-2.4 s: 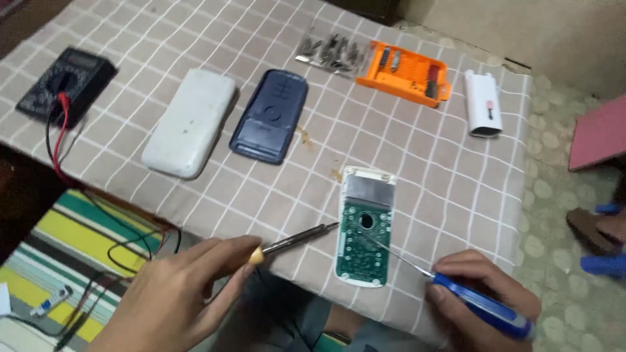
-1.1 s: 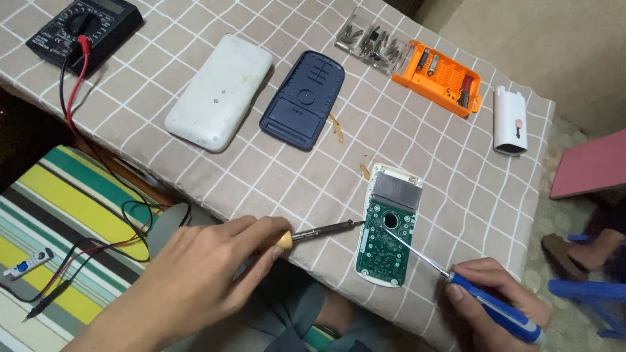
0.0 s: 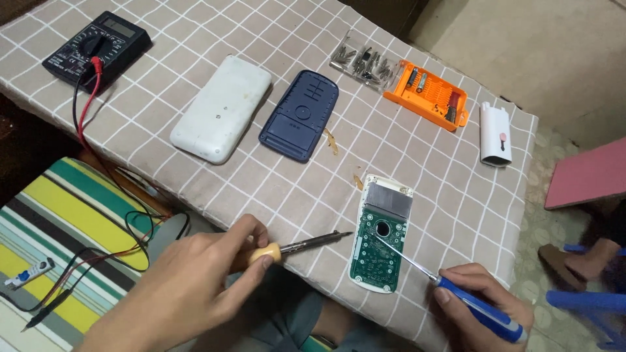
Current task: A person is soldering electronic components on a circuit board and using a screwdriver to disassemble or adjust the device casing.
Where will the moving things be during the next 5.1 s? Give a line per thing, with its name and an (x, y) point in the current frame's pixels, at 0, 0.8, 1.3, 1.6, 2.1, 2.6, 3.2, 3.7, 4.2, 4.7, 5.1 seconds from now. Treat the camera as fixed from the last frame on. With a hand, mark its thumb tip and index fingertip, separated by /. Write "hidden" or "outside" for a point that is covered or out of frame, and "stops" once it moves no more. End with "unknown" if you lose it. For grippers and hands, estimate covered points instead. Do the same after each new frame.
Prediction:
soldering iron with wooden handle: (276, 253) (274, 267) (274, 274) (265, 277) (268, 303) (271, 313) (268, 325) (276, 325) (277, 336) (276, 335) (283, 336)
left hand: (272, 261)/(262, 255) (268, 279)/(260, 267) (270, 279)/(262, 275) (257, 283)/(252, 279) (261, 316)/(240, 306) (260, 335)/(255, 312) (266, 332)/(255, 325) (272, 329)/(259, 326) outside/(264, 339) (277, 350)/(265, 339) (286, 343)/(270, 340)

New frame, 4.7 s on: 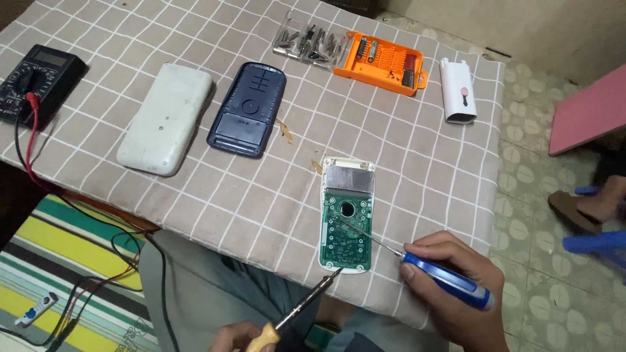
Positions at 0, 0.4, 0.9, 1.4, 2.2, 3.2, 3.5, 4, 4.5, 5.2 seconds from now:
soldering iron with wooden handle: (273, 330) (279, 331) (282, 333) (46, 159) (89, 101) stops
blue-handled screwdriver: (413, 260) (414, 260) (416, 259) (423, 251) (463, 243) (463, 238) (465, 255) (476, 267) (471, 271) (470, 259)
left hand: (277, 344)/(265, 335) (285, 336)/(270, 336) (279, 337)/(275, 328) (59, 197)/(38, 160) (386, 266)/(333, 202) (338, 259)/(336, 200) (333, 260)/(336, 201) (332, 258)/(335, 200) (331, 259)/(335, 202) (363, 262)/(354, 198)
right hand: (403, 268)/(405, 254) (404, 268)/(405, 255) (405, 268)/(407, 254) (412, 255)/(415, 249) (460, 240)/(452, 217) (454, 239)/(448, 221) (456, 247)/(447, 235) (466, 257)/(449, 255) (447, 260)/(435, 258) (458, 242)/(435, 243)

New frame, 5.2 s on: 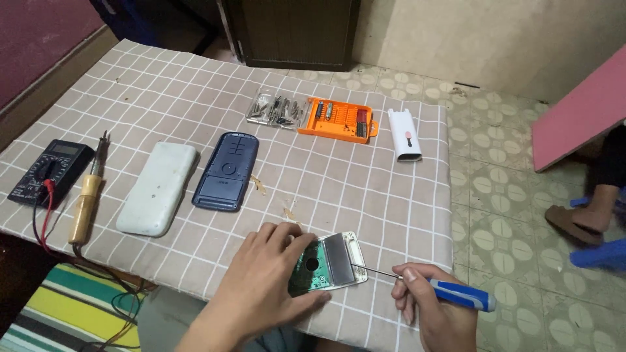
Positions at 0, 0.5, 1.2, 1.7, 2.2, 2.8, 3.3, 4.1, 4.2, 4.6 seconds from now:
blue-handled screwdriver: (423, 284) (420, 287) (422, 287) (418, 285) (411, 284) (409, 284) (410, 283) (420, 288) (411, 289) (393, 283)
green circuit board with display: (311, 265) (313, 265) (316, 270) (291, 256) (267, 156) (291, 175) (281, 179) stops
left hand: (325, 297)/(313, 239) (325, 292)/(315, 243) (313, 266)/(323, 249) (291, 248)/(307, 231) (265, 152)/(265, 150) (302, 189)/(298, 183) (291, 202)/(290, 181) (283, 290)/(285, 236) (295, 284)/(296, 236) (318, 269)/(315, 229)
right hand: (410, 269)/(393, 273) (404, 272)/(390, 275) (403, 271)/(389, 274) (403, 271)/(388, 273) (401, 273)/(386, 274) (400, 272)/(385, 273) (399, 272)/(385, 272) (402, 282)/(402, 278) (396, 288)/(398, 286) (374, 282)/(378, 272)

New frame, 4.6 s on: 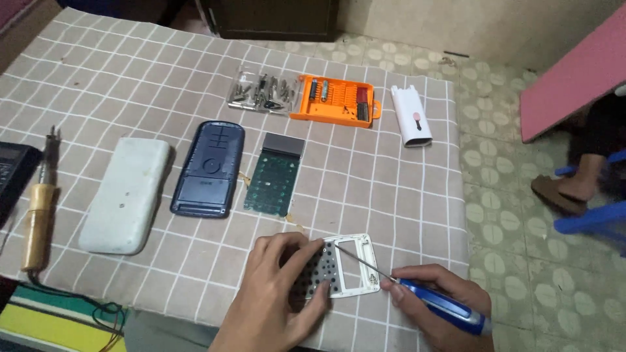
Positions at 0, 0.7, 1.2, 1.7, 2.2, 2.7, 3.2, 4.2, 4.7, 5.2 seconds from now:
blue-handled screwdriver: (409, 287) (417, 297) (433, 303) (427, 312) (412, 309) (428, 313) (421, 310) (418, 300) (418, 304) (421, 309)
gray rubber keypad membrane: (319, 269) (319, 269) (319, 269) (319, 269) (314, 275) (313, 277) (312, 278) (268, 255) (327, 206) (340, 171)
left hand: (328, 286)/(322, 239) (326, 284)/(324, 238) (325, 288)/(323, 242) (326, 308)/(325, 244) (337, 305)/(326, 245) (335, 305)/(323, 265) (335, 307)/(324, 263) (255, 266)/(264, 268) (309, 189)/(312, 179) (338, 154)/(337, 130)
right hand: (388, 288)/(391, 275) (391, 299)/(398, 289) (418, 301)/(415, 297) (401, 311)/(408, 307) (394, 312)/(390, 303) (402, 311)/(409, 310) (397, 308)/(398, 304) (408, 298)/(403, 294) (405, 300)/(400, 297) (405, 304)/(399, 300)

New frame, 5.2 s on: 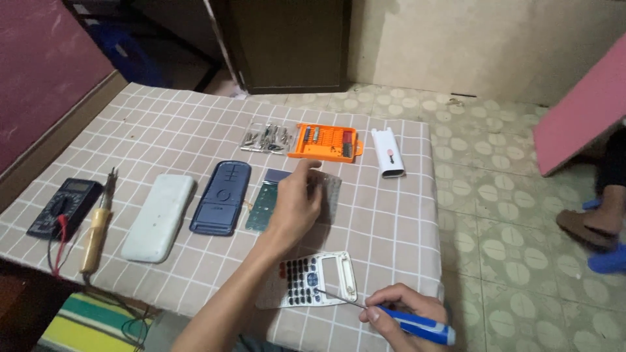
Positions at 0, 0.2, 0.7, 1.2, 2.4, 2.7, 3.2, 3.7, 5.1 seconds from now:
blue-handled screwdriver: (384, 313) (392, 313) (396, 297) (385, 305) (368, 303) (380, 313) (394, 319) (384, 313) (378, 312)
white calculator front casing: (305, 281) (305, 281) (305, 281) (305, 289) (310, 297) stops
round blue navigation button: (312, 280) (312, 280) (312, 280) (312, 280) (304, 281) (297, 278) (214, 195) (219, 193) (219, 193)
left hand: (320, 184)/(320, 165) (308, 195)/(306, 170) (280, 303)/(273, 267) (289, 311)/(283, 262) (304, 290)/(303, 269) (301, 280)/(300, 267) (212, 204)/(213, 185) (211, 217)/(205, 191) (303, 297)/(303, 283)
right hand: (369, 307)/(367, 306) (372, 305)/(371, 302) (377, 298)/(388, 292) (380, 310)/(376, 292) (362, 308)/(359, 291) (373, 319)/(365, 300) (402, 333)/(382, 309) (393, 326)/(375, 301) (364, 305)/(360, 306)

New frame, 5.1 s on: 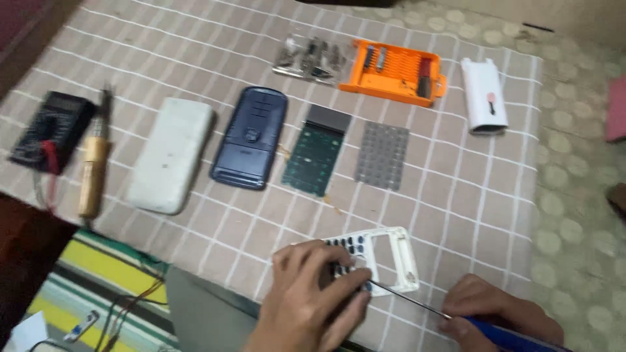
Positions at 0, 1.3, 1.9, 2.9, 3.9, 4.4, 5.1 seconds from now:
blue-handled screwdriver: (466, 324) (463, 304) (489, 331) (482, 329) (478, 322) (465, 309) (448, 300)
small blue calculator key: (367, 279) (242, 153) (253, 155) stops
small blue calculator key: (368, 287) (368, 287) (368, 287) (370, 288) (243, 163) (247, 159) (247, 159)
left hand: (366, 292)/(367, 273) (241, 165)/(236, 148) (358, 305)/(366, 281) (372, 300)/(374, 289) (256, 182)/(252, 166) (356, 291)/(353, 246) (363, 278)/(358, 234)
right hand: (443, 308)/(439, 310) (457, 301)/(439, 304) (458, 319)/(458, 321) (454, 315)/(455, 316) (458, 317)/(454, 307) (448, 303)/(448, 293) (422, 293)/(425, 283)

